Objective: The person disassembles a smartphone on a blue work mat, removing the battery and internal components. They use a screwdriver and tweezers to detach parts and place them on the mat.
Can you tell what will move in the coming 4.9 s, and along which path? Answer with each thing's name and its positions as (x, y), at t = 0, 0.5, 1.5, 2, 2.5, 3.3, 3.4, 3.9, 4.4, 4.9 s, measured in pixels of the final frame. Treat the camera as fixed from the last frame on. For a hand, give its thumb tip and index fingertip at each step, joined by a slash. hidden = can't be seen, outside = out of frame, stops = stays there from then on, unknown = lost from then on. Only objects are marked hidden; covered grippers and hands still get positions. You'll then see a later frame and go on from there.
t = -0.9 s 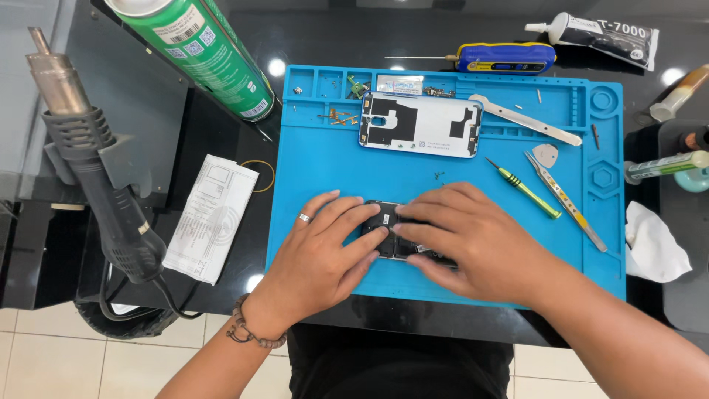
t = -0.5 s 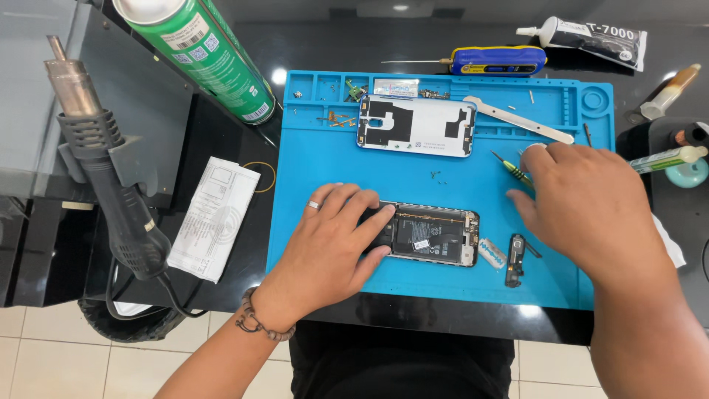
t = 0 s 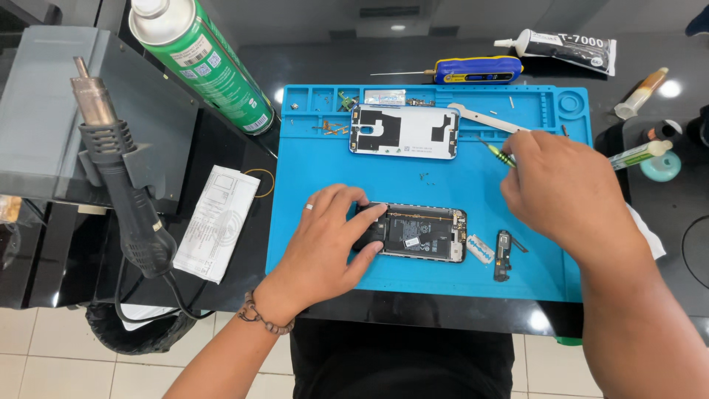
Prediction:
green precision screwdriver: (507, 160) (508, 141) (475, 171) (460, 182) (419, 196) (371, 203) hidden hidden hidden hidden
tiny screw: hidden hidden (405, 180) (404, 181) (381, 207) hidden hidden hidden hidden hidden
left hand: (381, 243)/(382, 208) (435, 190)/(427, 187) (399, 180)/(390, 159) (402, 180)/(392, 164) (378, 217)/(388, 199) (371, 222)/(382, 192) (371, 223)/(381, 198) (370, 238)/(371, 227) (366, 249)/(373, 214) (366, 247)/(377, 217)
right hand: (524, 167)/(519, 151) (501, 139)/(513, 143) (465, 180)/(497, 152) (451, 192)/(471, 179) (418, 195)/(417, 186) (382, 198)/(390, 198) (382, 200)/(388, 198) (378, 194)/(377, 192) (380, 200)/(415, 202) (382, 197)/(417, 205)

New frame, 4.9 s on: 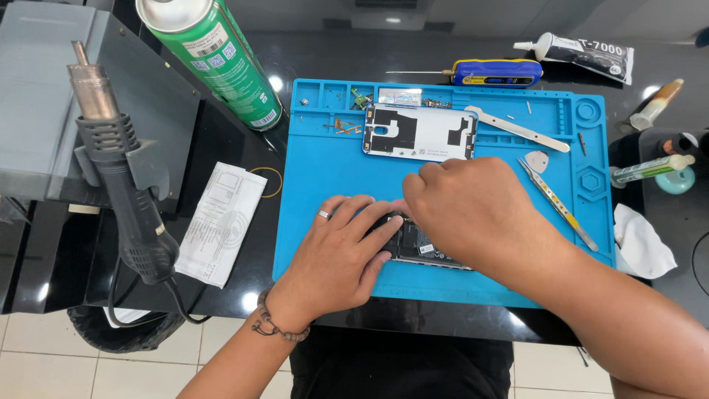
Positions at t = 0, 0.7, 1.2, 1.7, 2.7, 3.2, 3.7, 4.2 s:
green precision screwdriver: hidden hidden hidden (524, 137) (535, 153) (490, 175) (475, 181) (465, 191)
tiny screw: hidden hidden hidden hidden (432, 175) (422, 179) (423, 181) (418, 204)
left hand: (386, 253)/(399, 223) (387, 252)/(399, 220) (389, 254)/(401, 220) (396, 242)/(404, 215) (429, 179)/(427, 178) (420, 180)/(406, 155) (419, 183)/(410, 163) (413, 205)/(423, 190)
right hand: (403, 201)/(440, 212) (440, 198)/(437, 216) (423, 198)/(429, 209) (526, 130)/(532, 139) (530, 152)/(534, 148) (489, 177)/(492, 169) (482, 177)/(481, 176) (464, 188)/(465, 176)

